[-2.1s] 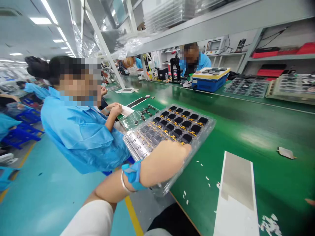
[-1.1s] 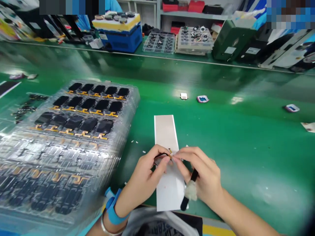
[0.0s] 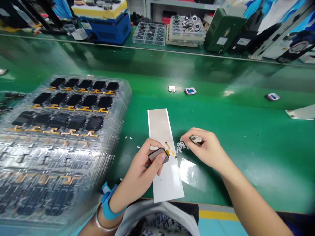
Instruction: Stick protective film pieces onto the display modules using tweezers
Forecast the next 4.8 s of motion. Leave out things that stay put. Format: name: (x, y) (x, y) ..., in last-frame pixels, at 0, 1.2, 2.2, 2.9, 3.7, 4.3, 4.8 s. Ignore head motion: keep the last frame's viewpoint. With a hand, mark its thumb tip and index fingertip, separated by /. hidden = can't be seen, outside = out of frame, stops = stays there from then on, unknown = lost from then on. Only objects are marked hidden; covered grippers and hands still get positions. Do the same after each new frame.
small display module with orange flex cable: (158, 155) (158, 151) (149, 144) (155, 152) (152, 151) (174, 160) (185, 170)
black tweezers with tape wrap: (196, 140) (193, 142) (180, 142) (203, 161) (205, 156) (252, 176) (226, 166)
left hand: (163, 152)/(162, 153) (159, 150)/(158, 154) (150, 144)/(149, 147) (151, 147)/(155, 146) (154, 146)/(151, 147) (176, 158)/(174, 162) (189, 173)/(191, 171)
right hand: (181, 141)/(179, 143) (174, 143)/(172, 150) (163, 143)/(169, 143) (181, 154)/(190, 154) (189, 151)/(196, 151) (216, 163)/(217, 162) (204, 160)/(204, 161)

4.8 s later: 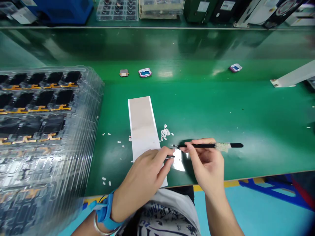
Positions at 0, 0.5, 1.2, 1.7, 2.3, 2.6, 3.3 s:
small display module with orange flex cable: (169, 157) (170, 157) (169, 157) (162, 149) (161, 148) stops
black tweezers with tape wrap: (209, 146) (209, 146) (213, 146) (239, 169) (218, 170) (215, 171) (214, 174)
left hand: (173, 159)/(176, 156) (171, 160)/(174, 157) (169, 158)/(173, 156) (167, 153)/(174, 145) (162, 150)/(168, 133) (161, 150)/(167, 131) (160, 152)/(167, 132)
right hand: (188, 144)/(189, 144) (188, 143)/(189, 144) (192, 142)/(196, 144) (195, 157)/(210, 161) (181, 158)/(191, 161) (178, 157)/(188, 159) (176, 159)/(184, 162)

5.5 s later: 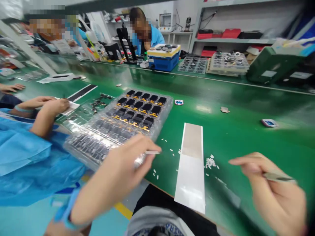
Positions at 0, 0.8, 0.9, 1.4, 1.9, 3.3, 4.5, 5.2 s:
small display module with orange flex cable: (152, 153) (193, 162) (193, 163) (193, 166) (194, 163) (188, 174) (195, 161) (188, 153)
black tweezers with tape wrap: hidden (205, 186) (207, 182) (223, 159) (221, 159) (228, 153) (232, 155) (250, 165)
left hand: (151, 151)/(159, 149) (199, 163)/(200, 165) (199, 164)/(200, 166) (197, 163)/(195, 164) (196, 164)/(192, 165) (189, 178)/(192, 178) (194, 164)/(198, 163) (190, 155)/(190, 155)

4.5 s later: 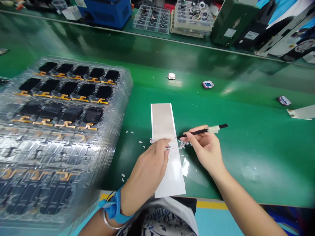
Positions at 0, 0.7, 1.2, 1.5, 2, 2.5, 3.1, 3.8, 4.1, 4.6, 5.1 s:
small display module with orange flex cable: (167, 147) (158, 142) (157, 141) (160, 143) (165, 145) (166, 153) (173, 153) (172, 151) (176, 157) (188, 162) (188, 164)
black tweezers with tape wrap: (203, 131) (220, 139) (184, 166) (205, 146) (199, 134) (228, 151) (223, 159) (221, 158) (251, 166) (229, 165) (230, 164)
left hand: (167, 151)/(171, 148) (161, 144)/(161, 143) (160, 144)/(160, 143) (162, 146)/(163, 145) (166, 148)/(170, 146) (168, 146)/(167, 147) (171, 145)/(176, 147) (174, 147)/(172, 150) (182, 155)/(177, 155) (191, 164)/(193, 162) (190, 167)/(193, 163)
right hand: (186, 133)/(191, 132) (195, 139)/(197, 138) (179, 157)/(170, 154) (186, 143)/(186, 142) (186, 134)/(190, 134) (207, 147)/(214, 147) (202, 153)/(209, 154) (206, 153)/(212, 154) (218, 158)/(230, 158) (205, 159)/(201, 159) (206, 158)/(211, 158)

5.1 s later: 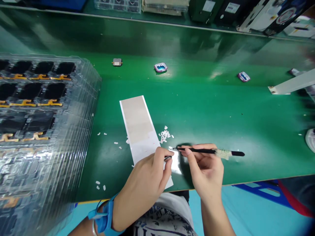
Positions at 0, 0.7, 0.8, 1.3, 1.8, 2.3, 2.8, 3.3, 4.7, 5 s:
small display module with orange flex cable: (168, 158) (163, 152) (160, 153) (162, 147) (162, 147) (162, 146) (163, 147) (164, 148) (181, 101) (201, 105)
black tweezers with tape wrap: (209, 151) (237, 205) (234, 204) (221, 196) (219, 189) (219, 191) (221, 189) (224, 190) (168, 148) (168, 148)
left hand: (170, 161)/(173, 157) (164, 159)/(174, 146) (163, 159)/(173, 145) (156, 156)/(160, 128) (155, 157)/(161, 129) (154, 157)/(159, 128) (157, 157)/(160, 128) (155, 154)/(162, 128) (217, 109)/(206, 119) (227, 105)/(225, 116)
right hand: (186, 149)/(192, 148) (187, 182)/(212, 197) (182, 182)/(209, 198) (172, 173)/(190, 184) (171, 169)/(188, 176) (172, 168)/(187, 177) (173, 168)/(188, 177) (173, 169)/(187, 179) (277, 109)/(228, 82) outside/(263, 77)

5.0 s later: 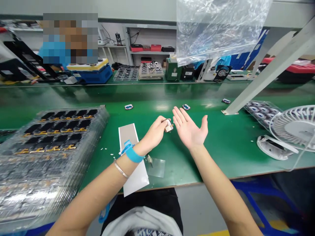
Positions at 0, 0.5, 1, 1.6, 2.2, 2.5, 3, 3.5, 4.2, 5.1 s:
small display module with orange flex cable: (168, 125) (159, 124) (156, 107) (148, 107) stops
black tweezers with tape wrap: (150, 160) (150, 160) (150, 160) (150, 160) (150, 160) (145, 148) hidden hidden hidden hidden
white backing sheet with film pieces: (132, 159) (132, 159) (132, 159) (132, 159) (132, 159) (132, 159) (132, 159) (129, 136) (150, 132) (178, 135)
left hand: (168, 121)/(167, 126) (161, 118)/(158, 124) (158, 103)/(156, 106) (152, 93)/(149, 91) (110, 179)/(124, 174) unknown
right hand: (207, 113)/(181, 108) (195, 115)/(178, 110) (174, 132)/(173, 112) (168, 129)/(165, 117) (152, 151)/(151, 149) (151, 150)/(151, 154) (134, 139)/(135, 129) (132, 126)/(137, 118) (156, 135)/(166, 108) (165, 122)/(161, 122)

